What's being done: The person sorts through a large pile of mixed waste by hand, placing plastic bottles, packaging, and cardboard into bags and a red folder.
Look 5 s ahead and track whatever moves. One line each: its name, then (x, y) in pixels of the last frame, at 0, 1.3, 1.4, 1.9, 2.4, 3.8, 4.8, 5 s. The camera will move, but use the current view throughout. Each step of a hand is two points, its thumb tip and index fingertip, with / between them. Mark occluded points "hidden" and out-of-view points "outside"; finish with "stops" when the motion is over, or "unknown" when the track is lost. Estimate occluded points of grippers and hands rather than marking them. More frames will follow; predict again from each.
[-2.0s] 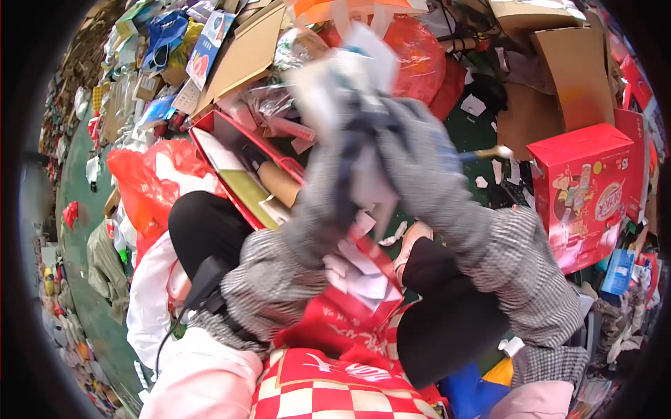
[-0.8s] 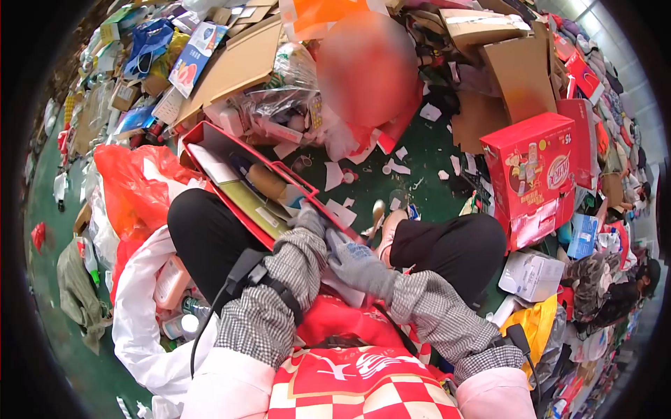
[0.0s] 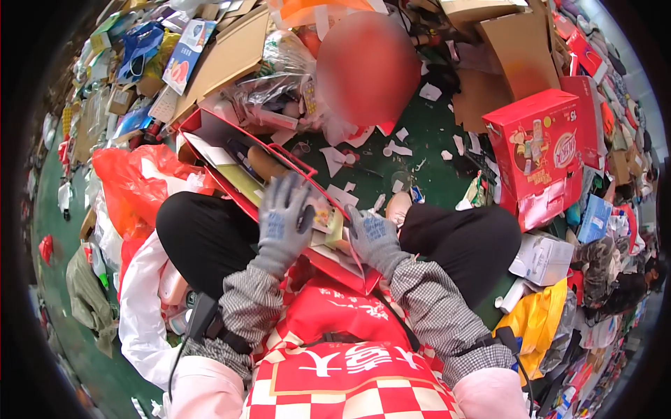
red box folder with handle: (278, 199) (293, 183) (282, 183) (294, 194) stops
flat brown cardboard sheet: (229, 58) (229, 58) (229, 58) (228, 63) outside outside hidden hidden
orange and white bag: (320, 10) (320, 10) (320, 10) (320, 10) (320, 10) (320, 10) (411, 111) (440, 139)
clear plastic bag of trash: (275, 92) (275, 92) (275, 92) (275, 92) (249, 69) hidden (276, 72) (278, 75)
left hand: (302, 215)/(292, 181) (262, 198)/(230, 179) (235, 174)/(201, 147) (231, 89)/(217, 73) (237, 76)/(223, 62) (497, 234)/(494, 220) (217, 67)/(217, 62) (219, 61)/(217, 56)
right hand: (348, 228)/(353, 207) (332, 221)/(336, 201) (316, 188)/(318, 169) (239, 78)/(231, 54) outside outside (363, 97)/(373, 93) (315, 105)/(348, 93)

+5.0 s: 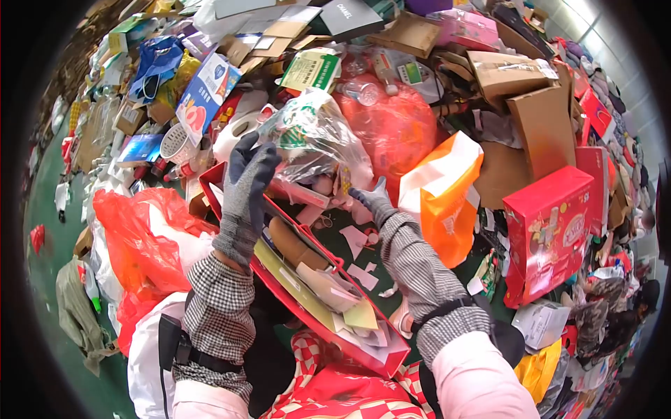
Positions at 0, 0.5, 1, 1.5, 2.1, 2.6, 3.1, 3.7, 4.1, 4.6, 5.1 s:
clear plastic bag of trash: (312, 147) (319, 146) (414, 245) (442, 301) (446, 290) (431, 300) (443, 293) (428, 299) stops
red plastic tool basket: outside outside outside outside outside outside outside outside outside outside (449, 379)
yellow utility knife: hidden hidden hidden hidden hidden hidden hidden hidden outside outside (453, 365)
pink and white carton: (299, 194) (299, 180) (404, 287) hidden hidden hidden hidden hidden hidden hidden hidden
left hand: (264, 152)/(258, 136) (280, 147)/(259, 134) (363, 238)/(359, 189) (433, 265)/(438, 259) (415, 260)/(417, 250) (409, 274)/(408, 266) (417, 254)/(406, 248) (365, 246)/(365, 236) (362, 246)/(368, 236) (418, 283)/(426, 269) (428, 296)/(437, 268)
right hand: (352, 191)/(385, 178) (368, 119)/(360, 123) (477, 192)/(461, 209) (495, 281)/(493, 270) (424, 306)/(424, 305) (428, 340)/(430, 343) (473, 367)/(487, 352) outside outside (447, 405)/(443, 411) (448, 371)/(458, 369)

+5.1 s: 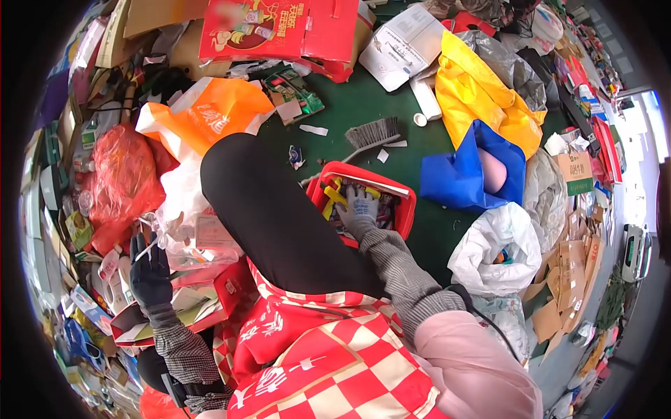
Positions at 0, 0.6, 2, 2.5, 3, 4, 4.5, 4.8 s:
clear plastic bag of trash: (194, 225) (194, 225) (194, 225) (175, 235) (175, 225) (174, 228) (172, 236) (159, 239)
red plastic tool basket: (362, 204) (355, 238) stops
yellow utility knife: (335, 196) (372, 152) (173, 224) (157, 247) (171, 275) (154, 262) (192, 241) (141, 133)
crumpled pale plastic bag: hidden hidden hidden hidden hidden hidden (196, 204) (148, 166)
pink and white carton: hidden (198, 239) hidden hidden (179, 242) hidden hidden (156, 232)
left hand: (143, 262)/(134, 238) (138, 274)/(135, 256) (161, 232)/(161, 210) (144, 219)/(142, 212) (127, 213)/(125, 212) (121, 219)/(116, 222) (96, 225)/(97, 230) (96, 250)/(96, 249)
right hand: (340, 206)/(351, 190) (306, 187)/(317, 156) (176, 238)/(178, 219) (162, 254)/(161, 220) (187, 281)/(176, 252) (175, 287)/(168, 260) (208, 238)/(191, 209) (156, 152)/(159, 140)

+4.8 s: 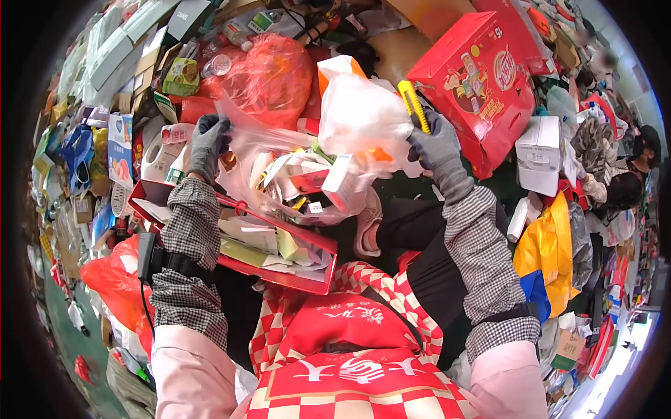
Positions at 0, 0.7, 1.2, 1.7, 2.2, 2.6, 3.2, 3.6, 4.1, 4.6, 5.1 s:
red box folder with handle: (239, 236) (239, 236) (239, 236) (239, 236) (239, 236) (239, 236) (227, 248) (229, 241) (240, 235) stops
clear plastic bag of trash: (299, 176) (320, 191) (326, 189) (309, 174) (290, 179) (261, 186) (261, 186) (261, 186) (261, 186) (293, 173) (288, 178)
yellow utility knife: (415, 108) (536, 164) (457, 290) hidden hidden hidden hidden hidden hidden hidden hidden
crumpled pale plastic bag: (362, 120) (296, 104) (274, 95) (384, 128) stops
pink and white carton: (341, 180) hidden hidden hidden (334, 173) (312, 180) (240, 215) (280, 260) (306, 269) stops
green and white carton: (320, 154) hidden hidden (334, 154) (334, 154) (334, 154) (334, 154) (334, 154) (334, 154) (332, 159) (331, 167)
left hand: (225, 118)/(221, 116) (291, 107)/(289, 109) (273, 98)/(275, 101) (308, 128)/(301, 116) (269, 199)/(263, 175) (240, 178)/(234, 158) (199, 242)/(172, 229) (201, 248)/(178, 230) (241, 228)/(239, 201) (254, 158)/(266, 137) (239, 157)/(248, 139)
right hand: (405, 130)/(408, 123) (532, 170)/(518, 160) (459, 294)/(473, 280) (340, 206)/(332, 189) (373, 189)/(363, 178) (337, 170)/(335, 154) (278, 242)/(283, 198) (303, 272)/(290, 251) (321, 188)/(328, 165) (338, 175)/(343, 153) (347, 178)/(348, 153)

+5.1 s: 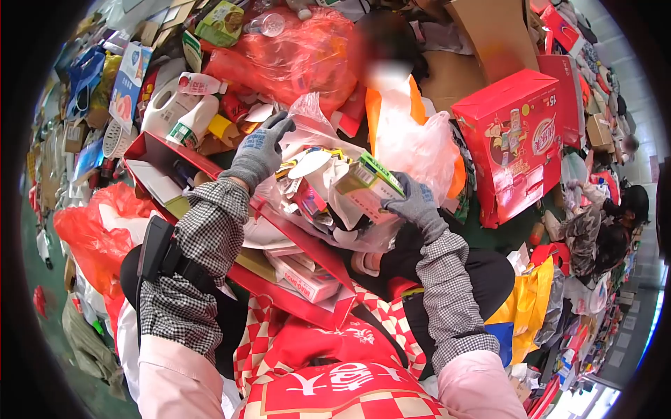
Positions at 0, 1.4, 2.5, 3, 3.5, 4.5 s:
red box folder with handle: (252, 233) (225, 226) (238, 231) (245, 225) (249, 249) (249, 249)
green and white carton: (370, 186) (173, 186) (203, 186) stops
white ball with cord: hidden hidden (348, 234) (382, 159) (436, 159) (399, 174)
left hand: (274, 144)/(291, 126) (156, 194)/(134, 184) (157, 187)/(152, 164) (161, 175)/(152, 157) (369, 215)/(381, 196) (297, 198)/(333, 185)
right hand: (383, 203)/(390, 176) (189, 208)/(189, 173) (349, 160)/(356, 146) (383, 169)/(382, 139) (469, 181)/(447, 159) (447, 193)/(410, 176)

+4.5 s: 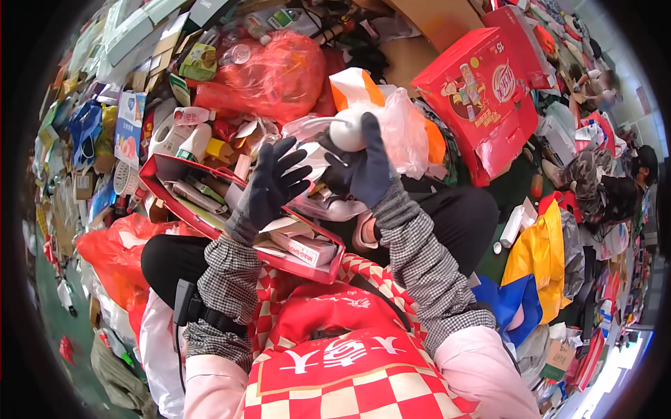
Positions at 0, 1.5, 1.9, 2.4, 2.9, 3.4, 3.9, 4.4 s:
clear plastic bag of trash: (320, 173) (311, 168) (310, 173) (334, 181) stops
white ball with cord: (349, 130) (277, 201) (279, 209) (253, 164) (303, 82) (376, 80) (384, 160) (369, 163)
white ball with cord: hidden hidden (339, 212) (389, 138) (485, 92) (486, 103) (416, 129) (470, 154)
left hand: (261, 147)/(292, 142) (277, 199)/(277, 191) (283, 205)/(284, 195) (256, 148)/(261, 138) (304, 76)/(310, 60) (376, 62)/(392, 67) (405, 155)/(418, 135) (376, 199)/(394, 164)
right hand: (373, 119)/(347, 121) (334, 168)/(344, 157) (331, 216)/(344, 212) (389, 144)/(390, 126) (507, 103)/(479, 83) (497, 116)/(485, 90) (441, 122)/(415, 114) (434, 123)/(425, 113)

